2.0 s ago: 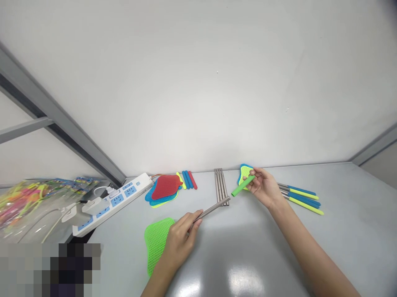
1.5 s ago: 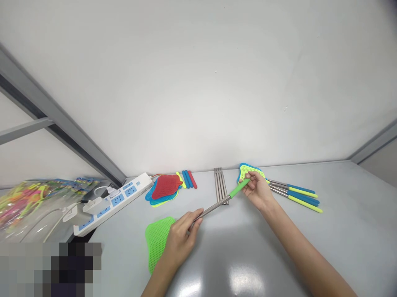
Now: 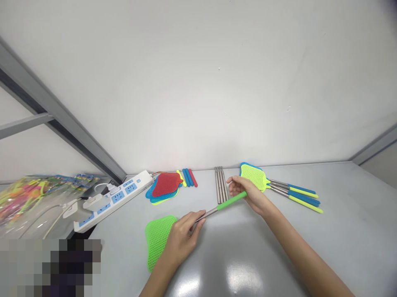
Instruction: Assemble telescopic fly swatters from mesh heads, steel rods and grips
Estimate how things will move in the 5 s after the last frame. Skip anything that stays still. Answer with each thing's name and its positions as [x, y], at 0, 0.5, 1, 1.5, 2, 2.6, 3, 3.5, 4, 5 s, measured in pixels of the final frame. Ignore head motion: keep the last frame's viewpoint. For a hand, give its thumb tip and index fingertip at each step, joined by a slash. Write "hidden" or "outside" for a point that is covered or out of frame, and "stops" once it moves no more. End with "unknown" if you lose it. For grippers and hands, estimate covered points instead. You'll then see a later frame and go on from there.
green mesh swatter head: [159, 238] [162, 239] [162, 244] [158, 248] [159, 238] [161, 241] [165, 252] [163, 199] [178, 182] [188, 193]
telescopic steel rod: [205, 215] [206, 222] [209, 223] [210, 225] [208, 221] [214, 222] [224, 225] [216, 206] [215, 195] [245, 196]
green handle grip: [232, 200] [235, 210] [234, 213] [229, 218] [228, 214] [238, 216] [250, 220] [249, 213] [250, 208] [299, 202]
left hand: [203, 222]/[207, 213] [206, 226]/[212, 217] [209, 229]/[216, 221] [210, 232]/[214, 225] [208, 225]/[214, 223] [215, 227]/[217, 230] [223, 230]/[223, 239] [224, 212]/[226, 208] [224, 214]/[232, 206] [209, 184]/[224, 194]
right hand: [236, 177]/[229, 182] [233, 180]/[225, 184] [227, 186]/[221, 193] [221, 194]/[217, 202] [225, 188]/[217, 195] [229, 186]/[218, 193] [236, 188]/[224, 197] [235, 200]/[221, 207] [239, 199]/[223, 193] [247, 201]/[231, 194]

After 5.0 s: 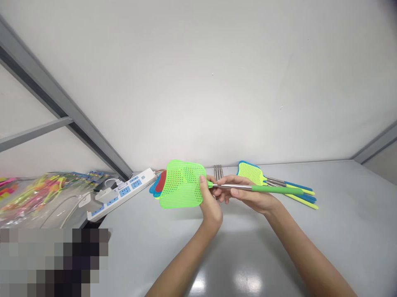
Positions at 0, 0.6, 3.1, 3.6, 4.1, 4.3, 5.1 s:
green mesh swatter head: [184, 184] [178, 181] hidden [164, 176] [130, 180] [100, 176] [162, 167]
telescopic steel rod: [233, 186] [236, 176] [228, 168] [227, 167] [260, 153] [292, 152] [224, 170]
green handle grip: [277, 190] [281, 175] [269, 162] [269, 162] [282, 162] [322, 169] [276, 167]
left hand: [202, 176]/[215, 185] [207, 167]/[218, 188] unknown
right hand: [233, 190]/[220, 185] [213, 171]/[219, 181] [219, 159]/[226, 176] [220, 159]/[229, 175] [255, 149]/[268, 166] [284, 145]/[293, 160] [217, 162]/[223, 182]

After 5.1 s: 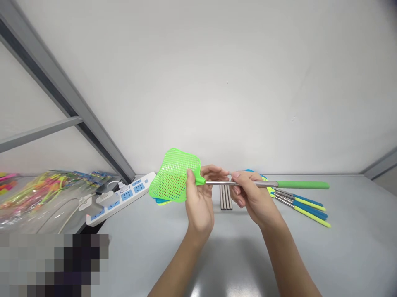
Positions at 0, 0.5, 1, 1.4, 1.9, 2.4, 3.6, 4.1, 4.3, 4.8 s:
green mesh swatter head: [176, 177] [180, 185] [182, 178] [149, 185] [152, 188] [164, 196] hidden hidden hidden [165, 194]
telescopic steel rod: [241, 183] [248, 186] [242, 183] [213, 185] [216, 191] [230, 185] [248, 191] [245, 186] [244, 187] [241, 189]
green handle grip: [303, 185] [303, 190] [295, 190] [265, 185] [271, 194] [275, 179] [299, 186] [300, 181] [303, 188] [298, 190]
left hand: [191, 171]/[219, 170] [209, 174]/[235, 165] [208, 171]/[229, 166] [161, 179]/[192, 157] [171, 179]/[189, 160] [189, 181]/[208, 169] unknown
right hand: [233, 174]/[240, 196] [228, 175]/[233, 202] [234, 168]/[232, 192] [238, 171]/[239, 194] [231, 184]/[238, 215] [243, 174]/[251, 205] [231, 185]/[238, 212] [237, 177]/[244, 202] [238, 177]/[243, 203] [234, 179]/[232, 214]

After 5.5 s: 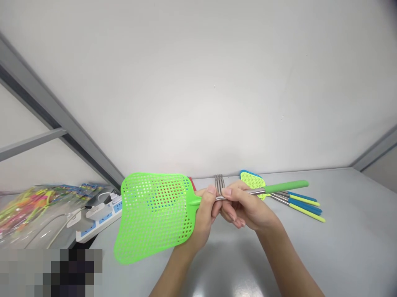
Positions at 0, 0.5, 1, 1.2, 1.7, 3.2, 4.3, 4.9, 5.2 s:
green mesh swatter head: [155, 215] [159, 207] [158, 203] [156, 203] [149, 202] [133, 222] [129, 212] [126, 207] [123, 204]
telescopic steel rod: [234, 196] [237, 194] [236, 190] [236, 190] [236, 190] [231, 196] [220, 195] [224, 191] [227, 189]
green handle grip: [287, 186] [299, 186] [299, 185] [301, 184] [304, 183] [299, 184] [291, 188] [303, 184] [312, 182]
left hand: [214, 184]/[213, 216] [211, 182]/[208, 211] [209, 180]/[204, 206] [206, 179]/[201, 206] [201, 179]/[194, 206] [223, 191]/[213, 215] [215, 182]/[205, 211] [208, 181]/[196, 209] [202, 178]/[189, 206]
right hand: [222, 191]/[231, 220] [229, 187]/[239, 214] [233, 185]/[243, 210] [234, 185]/[246, 209] [238, 183]/[251, 209] [232, 190]/[244, 219] [221, 189]/[233, 214] [232, 184]/[248, 208] [240, 181]/[256, 205]

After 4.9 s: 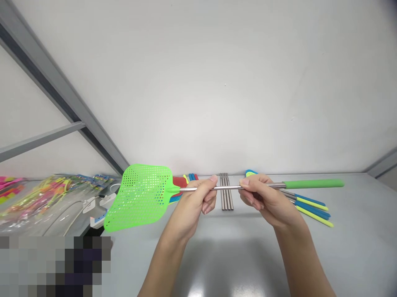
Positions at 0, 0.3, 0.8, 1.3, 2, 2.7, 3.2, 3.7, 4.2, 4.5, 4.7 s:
green mesh swatter head: [141, 196] [138, 193] [141, 194] [144, 192] [112, 205] [115, 195] [117, 200] [118, 197] [118, 194] [112, 191] [108, 211]
telescopic steel rod: [232, 187] [235, 185] [237, 184] [239, 184] [208, 192] [207, 190] [218, 191] [226, 190] [224, 189] [219, 188] [224, 191]
green handle grip: [314, 184] [323, 183] [328, 182] [330, 181] [287, 188] [288, 192] [304, 191] [320, 191] [320, 191] [316, 190] [322, 186]
left hand: [217, 177]/[204, 202] [211, 174]/[198, 199] [212, 175]/[195, 200] [208, 172]/[194, 198] [223, 180]/[218, 206] [220, 181]/[208, 204] [220, 181]/[208, 205] [217, 183]/[203, 204] [207, 181]/[193, 203] [204, 178]/[189, 202] [219, 181]/[215, 211]
right hand: [240, 181]/[255, 205] [248, 179]/[263, 203] [252, 178]/[268, 201] [254, 177]/[268, 200] [227, 184]/[238, 209] [224, 186]/[237, 207] [236, 185]/[251, 206] [247, 183]/[263, 207] [250, 183]/[260, 206] [249, 179]/[254, 205] [253, 175]/[257, 207]

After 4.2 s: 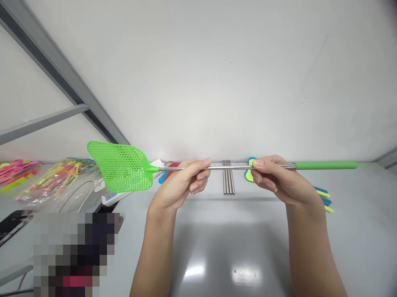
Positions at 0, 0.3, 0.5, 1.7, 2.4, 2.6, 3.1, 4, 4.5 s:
green mesh swatter head: [122, 167] [116, 163] [114, 180] [100, 182] [112, 181] [110, 181] [107, 181] [94, 184] [108, 170]
telescopic steel rod: [227, 167] [222, 166] [226, 168] [207, 175] [210, 177] [210, 176] [207, 172] [202, 171] [207, 171]
green handle grip: [327, 166] [323, 165] [330, 160] [299, 171] [305, 169] [305, 168] [296, 161] [294, 159] [304, 165]
left hand: [210, 160]/[196, 179] [206, 156]/[192, 179] [222, 159]/[217, 186] [228, 165]/[220, 191] [231, 167]/[227, 201] [231, 167]/[228, 206] [228, 162]/[234, 195] [208, 151]/[238, 192] [221, 154]/[230, 193]
right hand: [253, 161]/[262, 184] [252, 158]/[257, 183] [257, 154]/[259, 184] [230, 169]/[236, 194] [232, 172]/[241, 195] [231, 171]/[242, 194] [233, 162]/[241, 188] [234, 159]/[243, 186] [229, 165]/[237, 187]

